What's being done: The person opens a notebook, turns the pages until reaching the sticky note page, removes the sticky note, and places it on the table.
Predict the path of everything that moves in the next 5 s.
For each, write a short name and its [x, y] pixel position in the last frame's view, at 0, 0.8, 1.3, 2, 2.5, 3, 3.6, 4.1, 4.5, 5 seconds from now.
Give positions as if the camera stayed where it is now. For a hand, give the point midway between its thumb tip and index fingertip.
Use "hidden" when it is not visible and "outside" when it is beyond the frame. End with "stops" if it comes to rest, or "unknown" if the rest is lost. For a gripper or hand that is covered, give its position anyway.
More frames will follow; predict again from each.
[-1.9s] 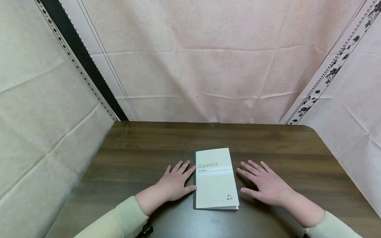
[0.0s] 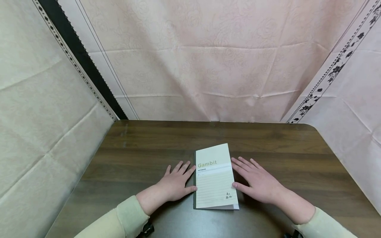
Gambit lined notebook: [214, 177] [214, 177] [215, 178] [216, 181] [216, 181] [215, 180] [211, 180] [204, 179] [200, 178] [197, 179]
right hand: [230, 173] [227, 170] [225, 170] [219, 174] [218, 175] [222, 179] [225, 183] unknown

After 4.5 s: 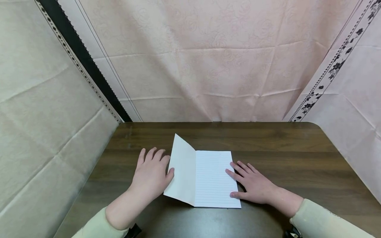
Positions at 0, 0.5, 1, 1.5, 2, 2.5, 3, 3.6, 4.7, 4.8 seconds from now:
left hand: [169, 164] [164, 168] [160, 175] [159, 179] [159, 179] [161, 179] [178, 178] [197, 183] [198, 184] unknown

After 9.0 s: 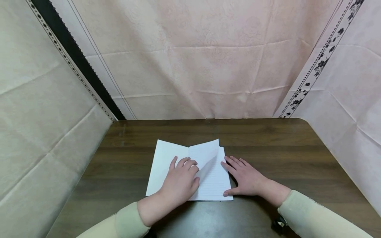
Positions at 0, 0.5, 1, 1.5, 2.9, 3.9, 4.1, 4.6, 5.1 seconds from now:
left hand: [195, 175] [175, 170] [162, 172] [153, 179] [148, 194] [168, 181] [178, 175] [190, 178] unknown

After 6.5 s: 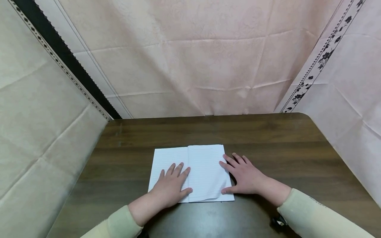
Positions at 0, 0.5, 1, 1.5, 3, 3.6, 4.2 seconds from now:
left hand: [190, 179] [191, 183] [197, 189] [204, 195] [208, 188] [205, 187] [200, 182]

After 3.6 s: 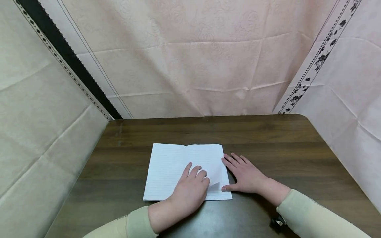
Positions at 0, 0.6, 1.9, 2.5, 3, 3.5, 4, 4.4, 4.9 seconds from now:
left hand: [204, 185] [198, 180] [161, 175] [148, 183] [144, 192] [145, 195] [145, 194] [150, 187] [176, 178]

